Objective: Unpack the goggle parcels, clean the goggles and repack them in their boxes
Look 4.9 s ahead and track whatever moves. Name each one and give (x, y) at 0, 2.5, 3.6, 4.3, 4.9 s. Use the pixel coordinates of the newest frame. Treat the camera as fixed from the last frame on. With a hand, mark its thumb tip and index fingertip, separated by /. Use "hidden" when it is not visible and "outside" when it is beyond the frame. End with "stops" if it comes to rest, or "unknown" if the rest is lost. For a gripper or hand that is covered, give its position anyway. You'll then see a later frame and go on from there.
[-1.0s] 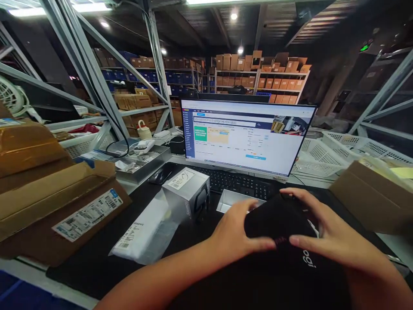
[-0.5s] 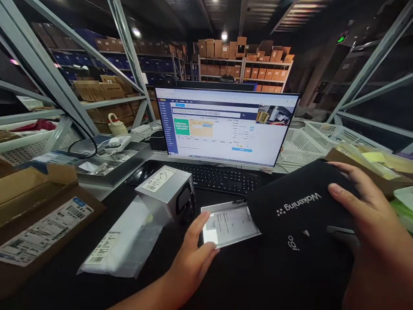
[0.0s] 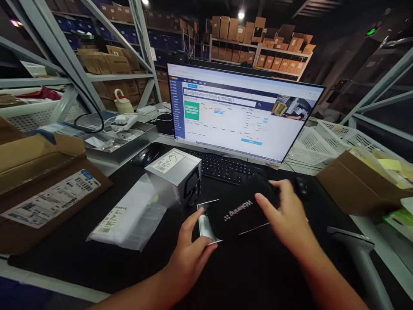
silver and red printed goggle box: (176, 179) hidden (206, 225) (206, 218) (220, 229)

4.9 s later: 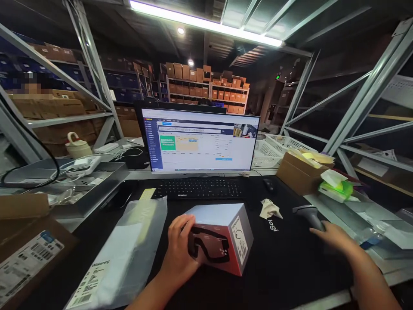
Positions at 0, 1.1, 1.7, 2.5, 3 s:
silver and red printed goggle box: (218, 237) (150, 181) (126, 198) (168, 216) (186, 224)
gray barcode scanner: (313, 220) (165, 291) (149, 269) (318, 223) (328, 228)
left hand: (197, 237)/(195, 217) (142, 203)/(98, 179) (122, 215)/(80, 194) unknown
right hand: (310, 224)/(315, 226) outside (158, 305)/(158, 278) (310, 218)/(317, 211) (266, 185)/(269, 179)

